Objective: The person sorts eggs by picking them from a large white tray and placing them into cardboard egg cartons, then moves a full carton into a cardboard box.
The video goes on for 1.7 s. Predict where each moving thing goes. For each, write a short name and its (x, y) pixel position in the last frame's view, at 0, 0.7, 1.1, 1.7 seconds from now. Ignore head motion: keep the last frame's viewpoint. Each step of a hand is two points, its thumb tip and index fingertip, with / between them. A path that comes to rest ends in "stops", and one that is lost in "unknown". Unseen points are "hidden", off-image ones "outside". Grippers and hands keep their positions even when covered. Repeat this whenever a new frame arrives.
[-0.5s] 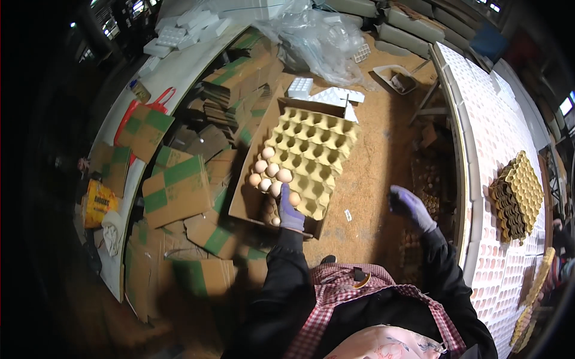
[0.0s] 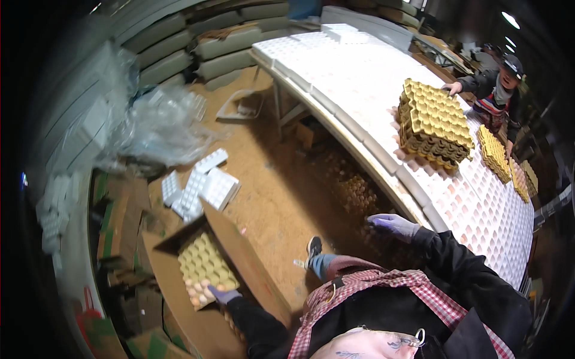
left hand: (208, 287)/(211, 277) (158, 232)/(152, 235) (222, 112)/(224, 111) (243, 36)/(248, 40)
right hand: (375, 220)/(368, 219) (266, 156)/(262, 156) (262, 106)/(261, 108) (316, 28)/(328, 25)

